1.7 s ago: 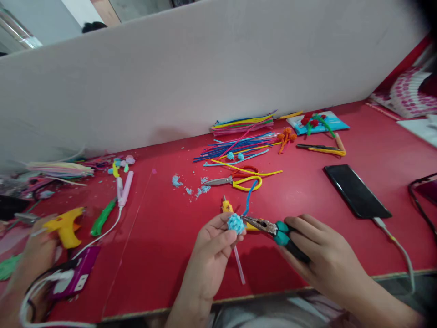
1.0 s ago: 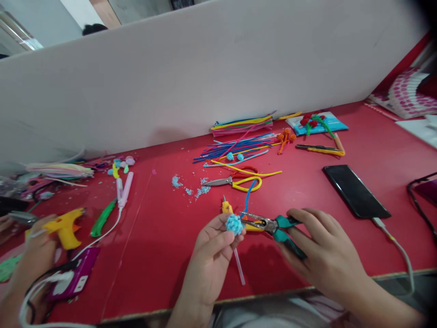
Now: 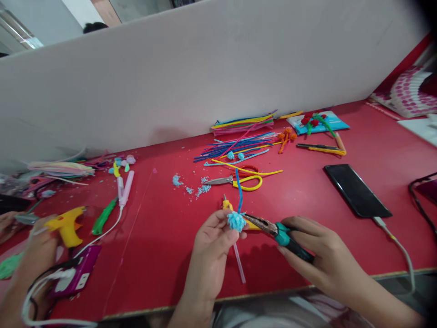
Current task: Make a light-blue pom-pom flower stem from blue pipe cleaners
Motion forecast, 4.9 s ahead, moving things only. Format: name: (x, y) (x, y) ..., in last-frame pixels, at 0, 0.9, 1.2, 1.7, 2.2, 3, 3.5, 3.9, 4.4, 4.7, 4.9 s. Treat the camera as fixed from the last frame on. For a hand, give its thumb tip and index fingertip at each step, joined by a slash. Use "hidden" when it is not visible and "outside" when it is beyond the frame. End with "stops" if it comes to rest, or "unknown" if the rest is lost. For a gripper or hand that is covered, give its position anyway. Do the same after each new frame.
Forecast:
right hand: (286, 245)/(293, 258) (287, 242)/(292, 253) (288, 241)/(288, 246) (288, 236)/(288, 236) (287, 244)/(294, 256) (287, 245)/(292, 255) (286, 242)/(287, 244) (288, 242)/(292, 247) (287, 245)/(292, 255) (287, 242)/(292, 254) (287, 239)/(290, 244)

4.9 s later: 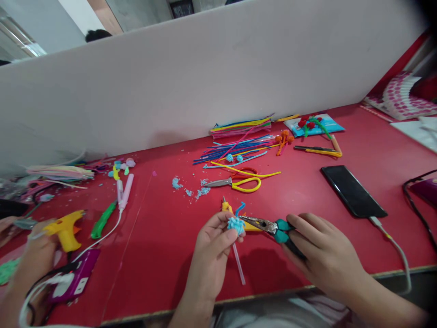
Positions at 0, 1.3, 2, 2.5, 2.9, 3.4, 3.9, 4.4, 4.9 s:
left hand: (237, 231)/(233, 220) (231, 226)/(235, 219) (235, 230)/(235, 219) (238, 229)/(235, 219) (238, 229)/(233, 217) (234, 227)/(232, 218) (237, 228)/(233, 219) (240, 225)/(231, 219) (229, 224)/(228, 214)

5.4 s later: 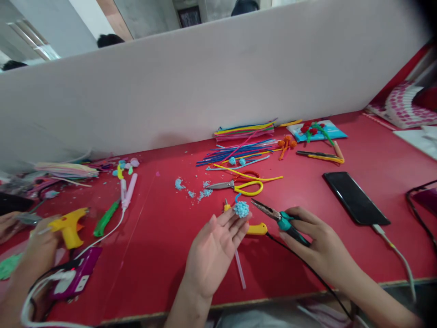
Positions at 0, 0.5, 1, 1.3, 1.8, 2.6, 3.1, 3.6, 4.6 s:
teal-handled pliers: (282, 220) (280, 214) (310, 224) (310, 224) (310, 224) (287, 212) (295, 236) (288, 244) (288, 242)
light-blue pom-pom flower on blue stem: (241, 210) (234, 206) (248, 210) (248, 208) (241, 219) (234, 218) (240, 220) (242, 227) (244, 228)
left hand: (214, 213)/(237, 207) (210, 207)/(230, 207) (229, 212)/(250, 210) (229, 214)/(250, 210) (239, 225)/(243, 214) (234, 223)/(231, 214) (240, 225)/(239, 211) (243, 232)/(241, 219) (246, 234)/(243, 220)
right hand: (284, 232)/(282, 234) (284, 222)/(286, 222) (257, 212)/(251, 215) (252, 213)/(246, 212) (251, 216)/(239, 211) (296, 218)/(289, 216) (301, 264)/(296, 256) (300, 269)/(298, 273) (304, 261)/(297, 260)

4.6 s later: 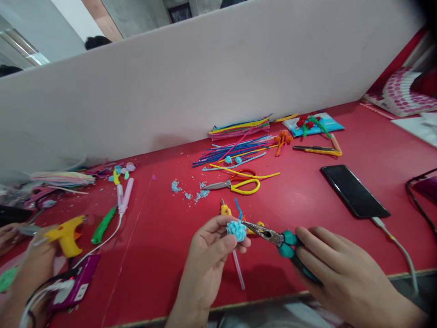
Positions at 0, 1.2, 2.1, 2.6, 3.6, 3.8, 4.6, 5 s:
teal-handled pliers: (283, 242) (274, 207) stops
light-blue pom-pom flower on blue stem: (236, 231) (209, 223) (229, 189) (216, 186) (196, 151) (201, 152) (198, 151) (195, 152)
light-blue pom-pom flower on blue stem: (228, 159) (228, 159) (228, 159) (228, 159) (228, 159) (228, 159) (226, 159) (220, 147)
small light-blue pom-pom flower on blue stem: (238, 159) (238, 159) (238, 159) (238, 159) (238, 159) (239, 144) (234, 168) (234, 168)
left hand: (237, 237)/(236, 222) (202, 223)/(211, 217) (233, 197)/(234, 198) (224, 193)/(223, 199) (202, 158)/(202, 162) (208, 159)/(206, 162) (205, 157)/(202, 163) (202, 158)/(201, 161)
right hand: (301, 261)/(294, 260) (279, 220)/(282, 216) (232, 200)/(233, 213) (244, 229)/(242, 236) (235, 156)/(236, 155) (236, 149)/(237, 154) (241, 161)/(239, 164) (229, 153)/(228, 157)

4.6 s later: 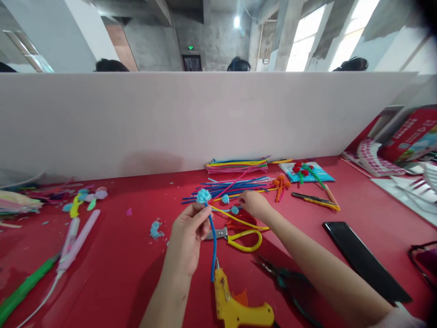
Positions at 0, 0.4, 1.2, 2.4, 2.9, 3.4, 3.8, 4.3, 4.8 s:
light-blue pom-pom flower on blue stem: (203, 197) (199, 197) (190, 194) (178, 193) (171, 192) (191, 196) (214, 201) (218, 221) (210, 217)
light-blue pom-pom flower on blue stem: (225, 199) (222, 186) (234, 280) stops
small light-blue pom-pom flower on blue stem: (235, 210) (235, 210) (233, 211) (245, 262) (238, 261) stops
long blue pipe cleaner: hidden hidden hidden hidden (236, 187) (255, 175) (225, 219) (264, 233) (250, 258)
left hand: (211, 206)/(206, 213) (208, 206)/(204, 209) (198, 206)/(192, 209) (187, 206)/(184, 208) (180, 206)/(178, 207) (196, 207)/(196, 210) (213, 213)/(217, 215) (216, 220)/(217, 218) (216, 218)/(216, 215)
right hand: (242, 203)/(239, 206) (232, 195)/(230, 198) (244, 215)/(243, 219) (256, 239)/(244, 236) (231, 191)/(232, 185) (249, 189)/(245, 190) (240, 222)/(244, 237) (273, 227)/(265, 231) (255, 260)/(249, 260)

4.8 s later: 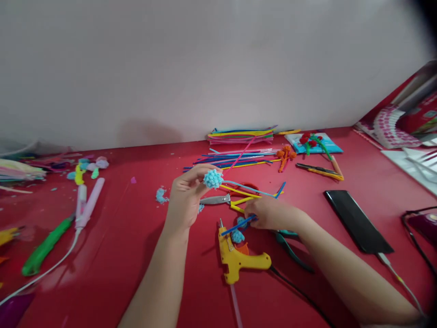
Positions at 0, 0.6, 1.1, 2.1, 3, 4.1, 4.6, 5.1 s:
light-blue pom-pom flower on blue stem: (213, 179) (223, 183) (245, 196) (233, 172) (247, 196) (281, 212) (239, 179) (245, 191)
light-blue pom-pom flower on blue stem: (238, 236) (265, 193) (269, 185) (291, 233) hidden hidden hidden hidden
long blue pipe cleaner: (250, 220) (268, 175) (275, 160) (269, 175) (353, 161) (267, 201) (244, 189) (320, 211)
left hand: (219, 181)/(219, 178) (230, 185)/(230, 180) (254, 194)/(252, 191) (232, 189)/(239, 193) (240, 204)/(241, 212) (271, 219)/(271, 227) (235, 188)/(234, 197) (236, 198)/(238, 209)
right hand: (255, 221)/(249, 221) (261, 191)/(261, 189) (261, 190)/(261, 187) (278, 182)/(261, 183) (267, 194)/(262, 199) (269, 197)/(263, 201) (250, 194)/(246, 197) (259, 206)/(259, 214)

